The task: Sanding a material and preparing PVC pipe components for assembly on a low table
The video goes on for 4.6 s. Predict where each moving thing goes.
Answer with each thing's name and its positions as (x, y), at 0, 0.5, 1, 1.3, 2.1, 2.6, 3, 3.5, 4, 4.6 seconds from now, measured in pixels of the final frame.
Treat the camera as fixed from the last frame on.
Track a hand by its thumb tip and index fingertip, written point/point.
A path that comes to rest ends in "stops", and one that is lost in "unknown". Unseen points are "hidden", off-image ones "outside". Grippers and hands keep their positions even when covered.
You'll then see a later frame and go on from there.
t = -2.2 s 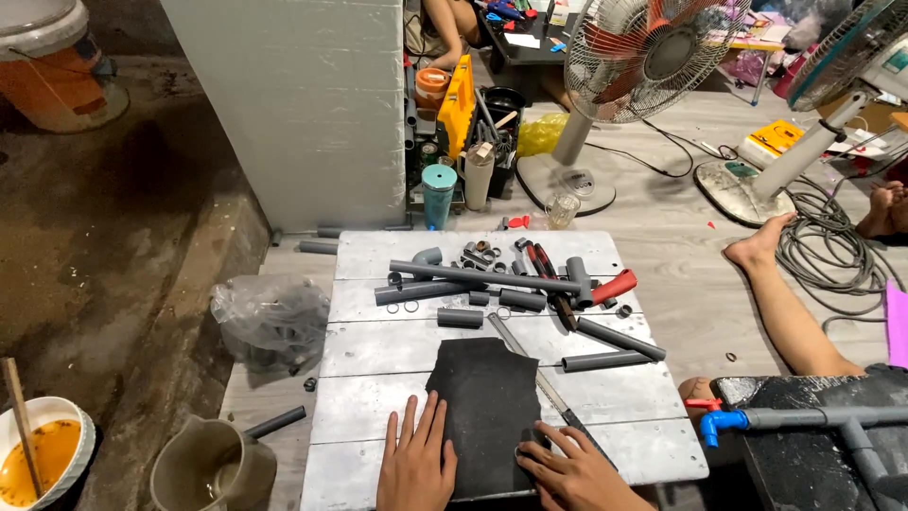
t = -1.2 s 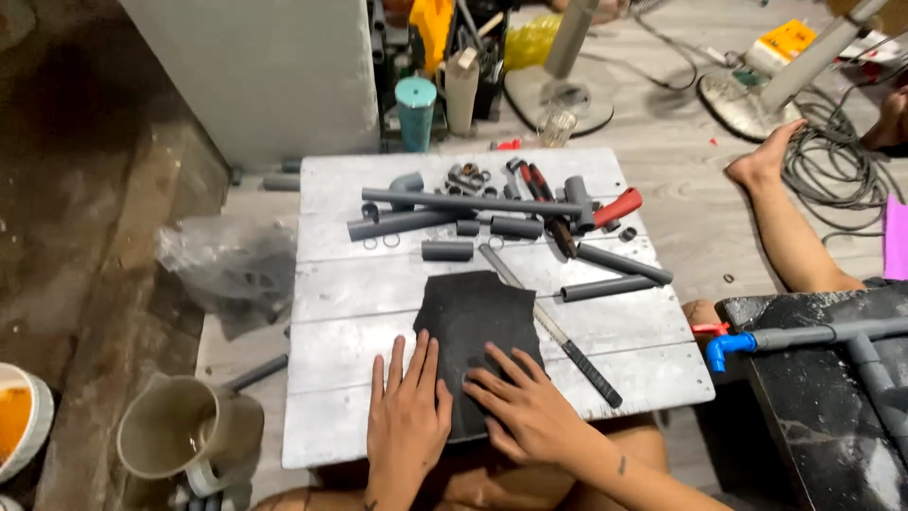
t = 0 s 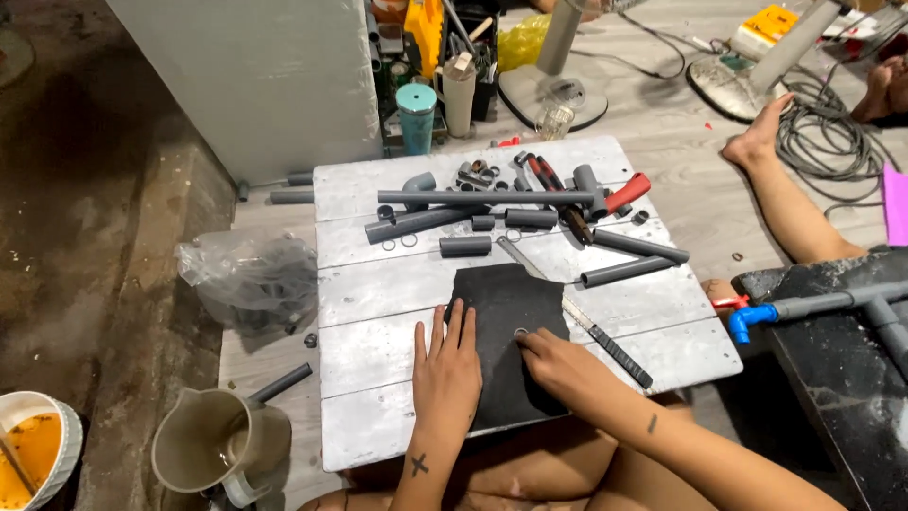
small thin gray PVC ring: (521, 334) hidden hidden hidden (541, 355) (530, 359) (509, 381) hidden hidden hidden
right hand: (539, 364)/(531, 359) (533, 363)/(515, 348) (533, 375)/(526, 357) (537, 383)/(532, 357) (552, 393)/(548, 366) (535, 404)/(527, 366) (513, 434)/(502, 390) (523, 425)/(514, 383) (531, 419)/(525, 377) (519, 435)/(510, 387)

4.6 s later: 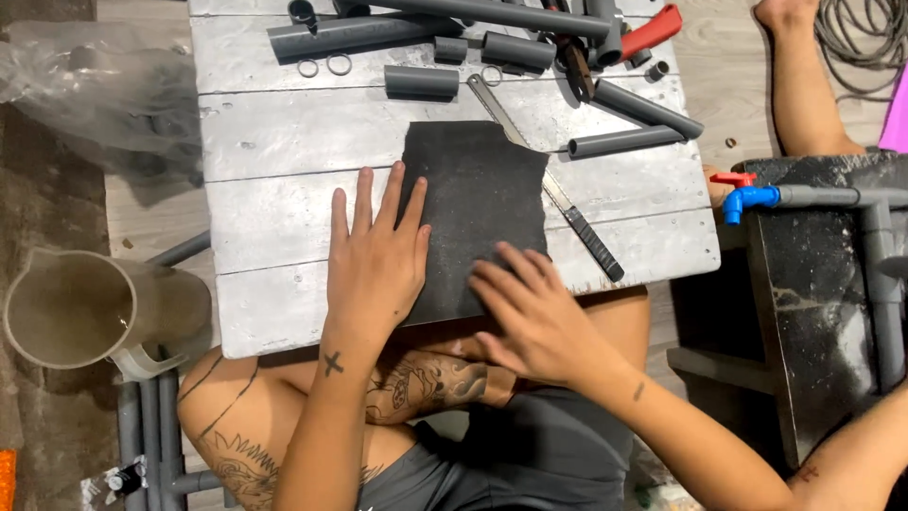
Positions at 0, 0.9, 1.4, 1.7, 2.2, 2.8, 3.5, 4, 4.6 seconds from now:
small thin gray PVC ring: hidden hidden (501, 259) (513, 260) (513, 261) (510, 253) (472, 237) (514, 231) (565, 224)
right hand: (476, 325)/(471, 271) (487, 284)/(493, 238) (517, 301)/(503, 267) (524, 291)/(510, 268) (516, 269)/(518, 268) (521, 259)/(515, 253) (477, 237)/(480, 239) (512, 246)/(512, 245) (569, 232)/(563, 226)

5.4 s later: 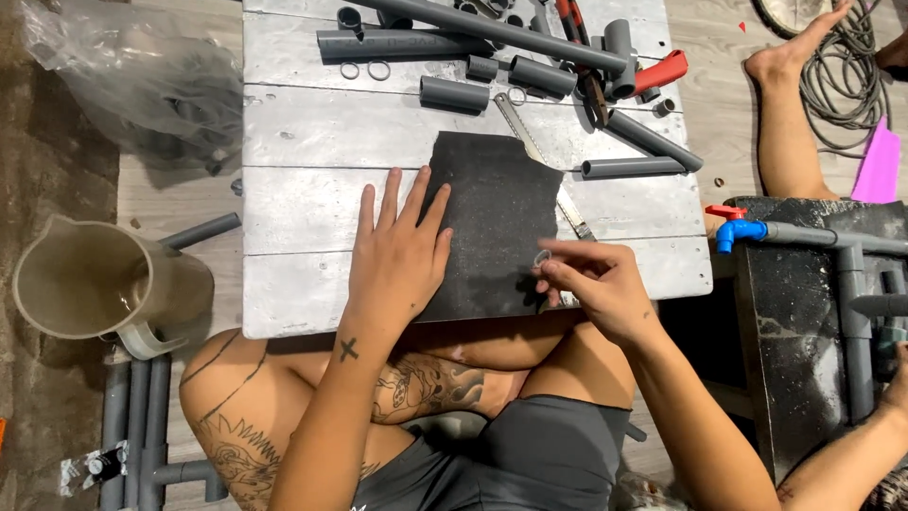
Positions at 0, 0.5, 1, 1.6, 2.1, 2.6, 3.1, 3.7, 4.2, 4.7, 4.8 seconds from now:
small thin gray PVC ring: (543, 258) (518, 258) (540, 257) hidden hidden hidden (509, 268) (509, 268) hidden hidden hidden
right hand: (546, 267)/(543, 245) (520, 265)/(516, 255) (550, 270)/(534, 260) (530, 284)/(521, 274) (529, 277)/(518, 266) (530, 284)/(528, 273) (505, 313)/(511, 277) (519, 294)/(522, 271) (493, 309)/(501, 272) (490, 310)/(489, 262) (499, 296)/(499, 251)

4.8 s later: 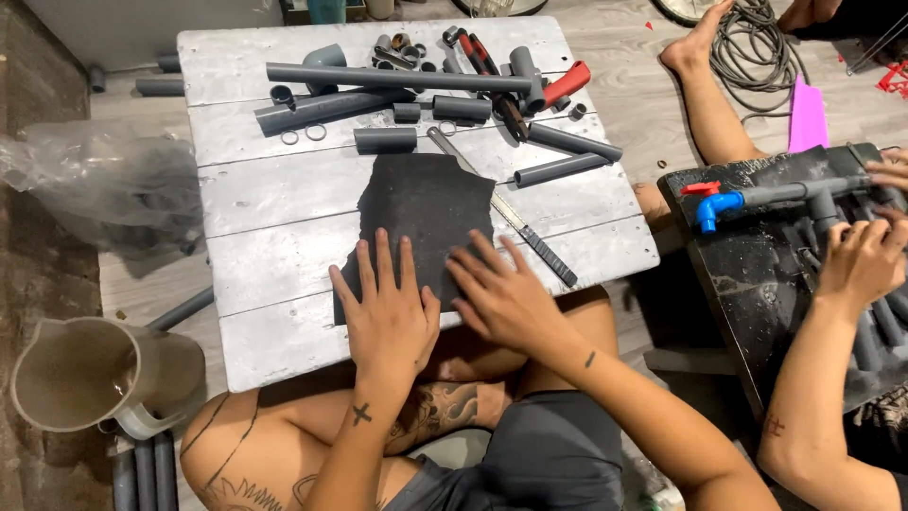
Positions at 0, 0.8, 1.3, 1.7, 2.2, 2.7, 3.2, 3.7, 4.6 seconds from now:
small thin gray PVC ring: hidden (460, 288) (462, 298) (456, 293) (435, 285) (414, 276) (391, 267) (425, 281) hidden
left hand: (423, 286)/(406, 240) (455, 297)/(457, 278) (457, 307)/(456, 293) (446, 302)/(452, 281) (420, 281)/(410, 249) (395, 282)/(376, 238) (391, 270)/(371, 239) (421, 283)/(417, 266) (433, 281)/(415, 250)
right hand: (455, 307)/(446, 266) (468, 290)/(470, 283) (463, 301)/(471, 291) (456, 296)/(459, 287) (474, 288)/(470, 290) (380, 214)/(381, 209) (401, 265)/(397, 254) (429, 283)/(426, 269) (447, 226)/(445, 228)

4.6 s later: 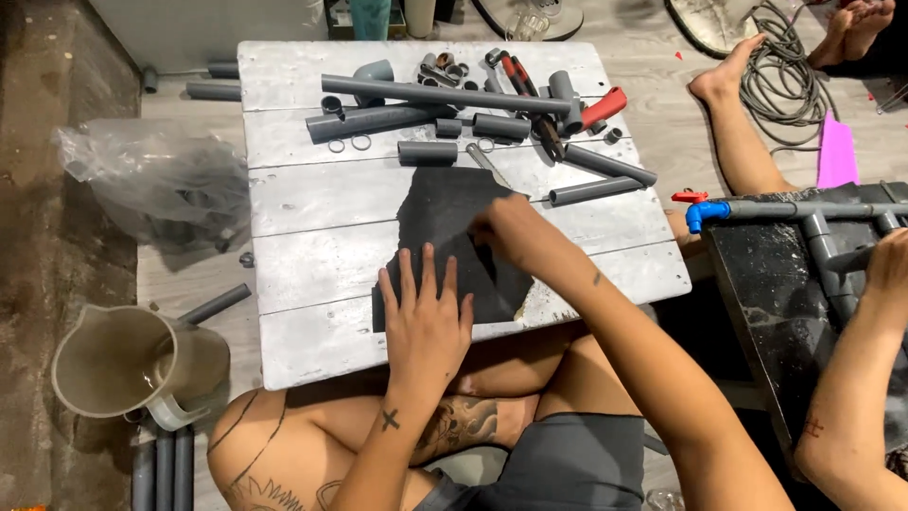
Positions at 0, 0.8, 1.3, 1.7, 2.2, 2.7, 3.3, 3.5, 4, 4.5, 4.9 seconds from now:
small thin gray PVC ring: hidden (507, 295) (489, 296) (484, 273) (462, 287) (462, 285) (482, 288) (468, 287) (473, 287) (490, 290) (496, 293)
left hand: (469, 294)/(452, 262) (476, 300)/(478, 267) (490, 306)/(490, 285) (464, 288)/(468, 281) (443, 288)/(448, 269) (434, 290)/(432, 271) (434, 289)/(431, 270) (435, 291)/(433, 268) (440, 291)/(433, 262) (434, 291)/(422, 258) (451, 295)/(439, 251)
right hand: (480, 241)/(477, 243) (509, 305)/(501, 286) (488, 306)/(491, 282) (486, 281)/(484, 263) (508, 294)/(504, 284) (464, 297)/(465, 288) (482, 298)/(483, 293) (498, 290)/(496, 274) (474, 338)/(467, 296) (488, 328)/(484, 298) (512, 322)/(507, 303)

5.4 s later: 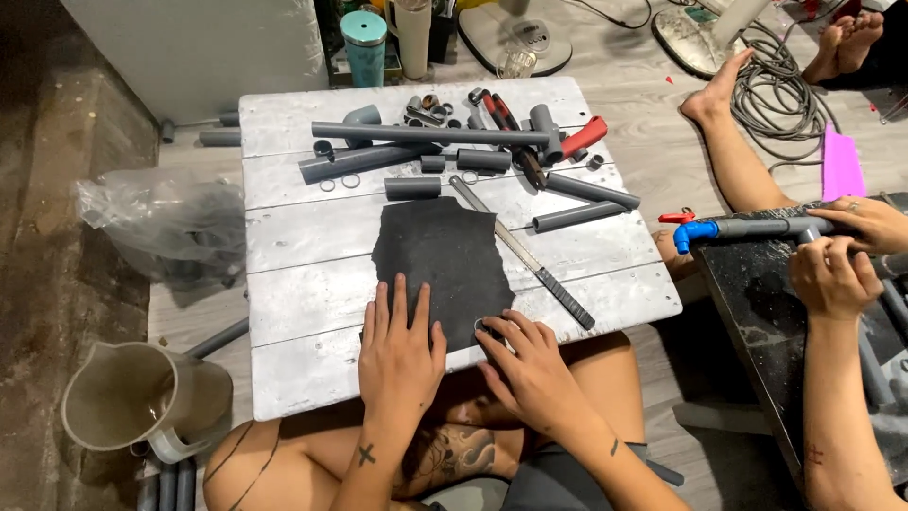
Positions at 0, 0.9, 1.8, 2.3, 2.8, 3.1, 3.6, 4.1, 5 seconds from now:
small thin gray PVC ring: (480, 325) (477, 304) hidden hidden hidden hidden hidden (469, 299) (473, 311)
left hand: (435, 324)/(425, 285) (436, 324)/(426, 284) (424, 317)/(413, 286) stops
right hand: (481, 361)/(476, 334) (488, 336)/(478, 308) (487, 324)/(476, 298) (473, 328)/(464, 303) (458, 335)/(448, 311) (475, 324)/(467, 308) (488, 316)/(471, 318) (495, 304)/(482, 300) (485, 322)/(475, 330)

